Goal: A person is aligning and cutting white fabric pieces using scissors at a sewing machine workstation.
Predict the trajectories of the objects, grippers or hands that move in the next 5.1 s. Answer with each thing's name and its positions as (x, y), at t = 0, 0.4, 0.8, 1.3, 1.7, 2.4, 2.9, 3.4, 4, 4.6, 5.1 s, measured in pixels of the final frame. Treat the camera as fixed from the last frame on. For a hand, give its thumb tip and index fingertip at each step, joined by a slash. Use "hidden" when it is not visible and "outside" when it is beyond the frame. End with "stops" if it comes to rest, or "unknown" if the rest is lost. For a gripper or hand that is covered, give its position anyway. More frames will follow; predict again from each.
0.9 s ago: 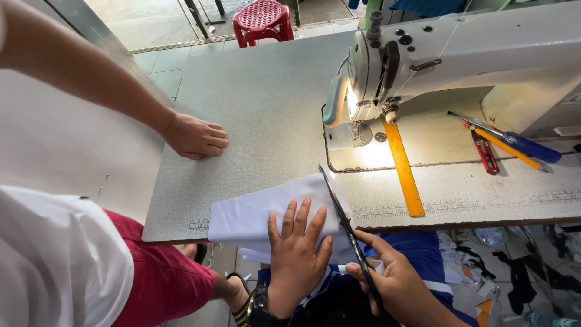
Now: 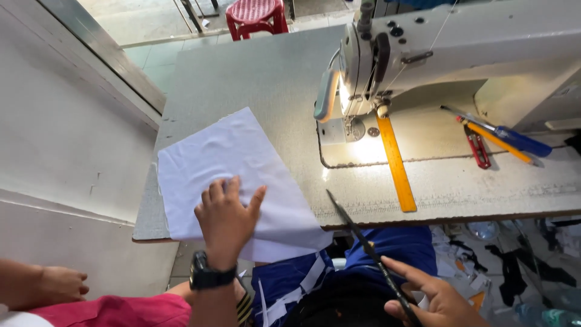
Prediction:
large white fabric piece: (234, 186) (245, 164) (215, 160) (217, 160) (229, 174) (240, 177) (234, 176) (243, 178) (218, 177) (215, 179) (227, 177)
black tailor scissors: (370, 252) (430, 230) (445, 143) stops
yellow ruler: (396, 162) (396, 162) (396, 162) (399, 155) (415, 135) stops
narrow white fabric strip: hidden (473, 277) (461, 171) (477, 180) (441, 153) (432, 198) (423, 239) (442, 232) (381, 216) (395, 225) (405, 228)
left hand: (263, 188)/(238, 177) (250, 147)/(221, 138) (229, 145)/(198, 136) (245, 153)/(217, 134) (256, 177)/(233, 144) (269, 161)/(248, 131) (301, 148)/(290, 134) (331, 125)/(323, 116) (271, 135)/(264, 120) (264, 123)/(266, 102) (253, 122)/(247, 117)
right hand: (391, 293)/(384, 253) (438, 268)/(437, 225) (442, 177)/(453, 146) (387, 149)/(395, 153) (367, 129)/(370, 134) (383, 189)/(384, 178) (337, 211)/(350, 207) (368, 188)/(374, 186) (307, 198)/(299, 188) (313, 204)/(314, 198) (323, 203)/(325, 184)

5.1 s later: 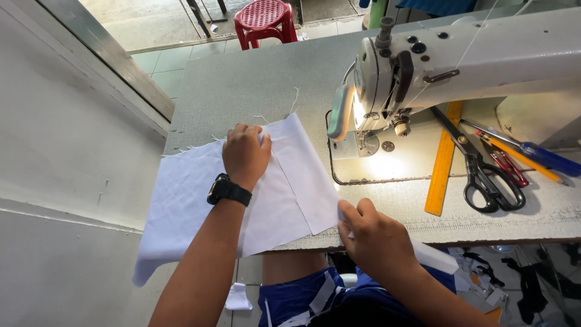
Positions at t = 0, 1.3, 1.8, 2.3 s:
large white fabric piece: (241, 195) (253, 199) (253, 199) (244, 197)
narrow white fabric strip: (432, 256) (426, 261) (391, 276) (353, 182)
left hand: (266, 136)/(261, 131) (355, 209)/(349, 191) (365, 305)/(369, 309) (310, 179)/(302, 152)
right hand: (341, 224)/(343, 205) (482, 215)/(456, 185) (418, 235)/(413, 235) (366, 232)/(367, 215)

